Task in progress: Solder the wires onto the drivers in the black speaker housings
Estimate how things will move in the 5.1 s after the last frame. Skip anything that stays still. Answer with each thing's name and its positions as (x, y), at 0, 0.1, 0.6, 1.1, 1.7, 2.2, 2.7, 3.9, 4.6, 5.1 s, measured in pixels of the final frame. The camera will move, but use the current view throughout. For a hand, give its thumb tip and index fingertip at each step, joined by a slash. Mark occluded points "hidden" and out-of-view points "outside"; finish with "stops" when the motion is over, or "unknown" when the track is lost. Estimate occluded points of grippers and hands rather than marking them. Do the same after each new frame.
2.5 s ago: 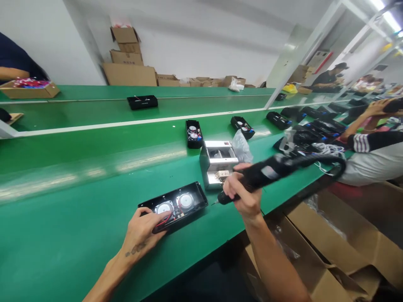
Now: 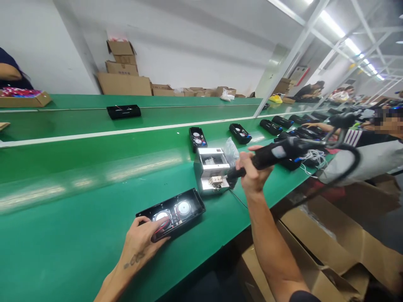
black electric screwdriver: (261, 159) (246, 161) (237, 173) (194, 200) (179, 200) (169, 215) (238, 178) hidden (232, 169) (232, 169)
black speaker housing: (171, 215) (171, 215) (168, 215) (157, 221) (152, 222) (149, 216) (136, 170) (122, 174) stops
black speaker housing: hidden hidden hidden outside outside outside outside outside (143, 239) (155, 233)
left hand: (163, 230)/(167, 219) (163, 230)/(166, 219) (165, 232)/(166, 212) (168, 234)/(167, 210) (169, 232)/(168, 218) (163, 230)/(161, 238) (140, 177)/(129, 169) outside (96, 255)/(104, 242) (128, 260)/(123, 233)
right hand: (239, 153)/(247, 151) (225, 159)/(234, 158) (214, 175)/(221, 169) (167, 209)/(174, 199) (149, 214)/(160, 207) (140, 229)/(147, 226) (226, 179)/(236, 171) (183, 193)/(180, 184) (170, 240)/(173, 237) (153, 247)/(144, 247)

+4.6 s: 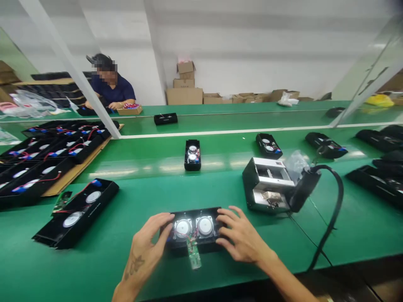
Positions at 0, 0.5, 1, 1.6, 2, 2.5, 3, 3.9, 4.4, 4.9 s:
black speaker housing: (195, 228) (206, 227) (211, 225) (213, 217) (207, 211) (208, 213) (209, 213) (212, 212) (210, 220) (208, 226)
left hand: (169, 226)/(173, 218) (187, 240)/(184, 216) (192, 244)/(194, 237) (198, 237)/(195, 227) (197, 225)/(191, 217) (199, 227)/(190, 217) (199, 228)/(191, 219) (200, 235)/(194, 224) (196, 234)/(204, 224) (199, 238)/(207, 239)
right hand: (219, 239)/(222, 238) (208, 239)/(203, 236) (206, 241)/(197, 243) (206, 232)/(198, 227) (200, 225)/(196, 213) (202, 223)/(195, 214) (201, 225)/(194, 217) (201, 230)/(200, 226) (206, 233)/(199, 230) (288, 198)/(317, 187)

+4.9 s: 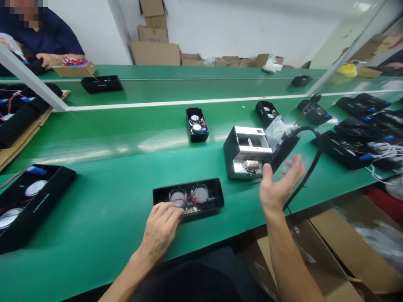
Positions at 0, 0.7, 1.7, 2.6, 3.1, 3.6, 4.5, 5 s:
black electric screwdriver: (281, 153) (277, 172) (286, 179) (271, 180) (260, 181) (356, 150) (311, 155) (311, 131)
black speaker housing: (188, 200) (186, 196) (195, 193) stops
left hand: (178, 213)/(187, 213) (187, 208)/(184, 207) (200, 204)/(192, 205) (200, 205)/(193, 205) (199, 205)/(193, 205) stops
right hand: (265, 165)/(292, 153) (264, 167)/(266, 165) (252, 178)/(261, 173) (234, 180)/(242, 174) (226, 182)/(235, 176) (312, 121)/(309, 125) (284, 148)/(296, 141) (300, 128)/(310, 118)

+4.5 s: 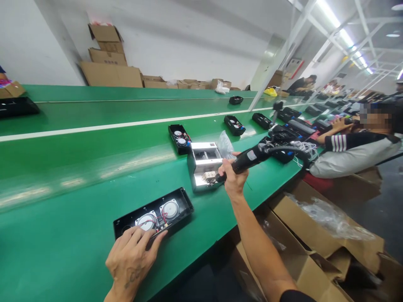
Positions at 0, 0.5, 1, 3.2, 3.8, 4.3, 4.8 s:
black electric screwdriver: (244, 162) (236, 145) (231, 157) hidden (273, 165) (228, 164) (204, 181)
black speaker housing: (155, 218) (155, 218) (155, 217) (151, 218) (154, 218) (153, 220) (145, 222)
left hand: (161, 230)/(153, 233) (161, 230)/(153, 232) (161, 230)/(153, 233) (164, 231)/(155, 235) (161, 230)/(152, 230) (158, 234)/(150, 228) (155, 233)/(149, 225)
right hand: (225, 160)/(234, 152) (227, 144)/(234, 135) (209, 159)/(217, 157) unknown

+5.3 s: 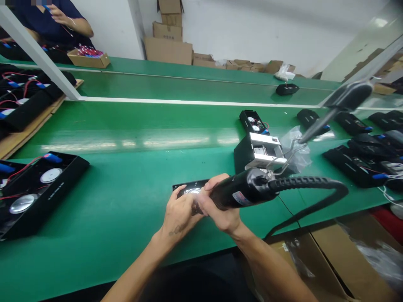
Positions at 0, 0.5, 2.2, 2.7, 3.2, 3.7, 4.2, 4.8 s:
black electric screwdriver: (236, 191) hidden (285, 171) stops
black speaker housing: (198, 195) (203, 192) (201, 197) (173, 126) (187, 125) stops
black speaker housing: (39, 192) (39, 192) (39, 192) (39, 192) (39, 192) (70, 191) (188, 170) (195, 166)
black speaker housing: (6, 174) (6, 174) (6, 174) (6, 174) (6, 174) hidden (158, 222) (203, 211)
left hand: (203, 208)/(203, 199) (201, 207)/(206, 198) (197, 185)/(193, 188) (169, 124)/(165, 122) outside (38, 243)/(39, 236) (201, 221)/(198, 198) (161, 218)/(164, 205)

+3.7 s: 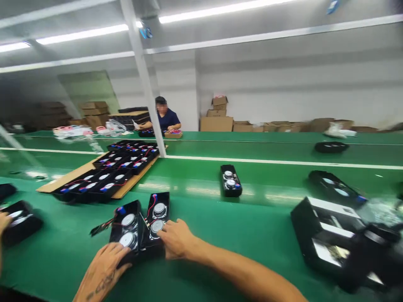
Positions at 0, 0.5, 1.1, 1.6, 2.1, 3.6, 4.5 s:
black speaker housing: (157, 221) (242, 226) (250, 223) stops
black speaker housing: (127, 231) (215, 271) (259, 275) (267, 277) (270, 275) (268, 276) (265, 273)
left hand: (127, 259)/(128, 253) outside/(257, 265) (223, 272)/(226, 257) (243, 275)/(247, 275) outside/(257, 286) (268, 294)/(253, 277) (267, 289)/(255, 276)
right hand: (164, 251)/(163, 239) (264, 220)/(266, 225) outside/(283, 295) (280, 282)/(282, 275) (285, 301)/outside (274, 297)/(267, 284) (268, 290)/(271, 280)

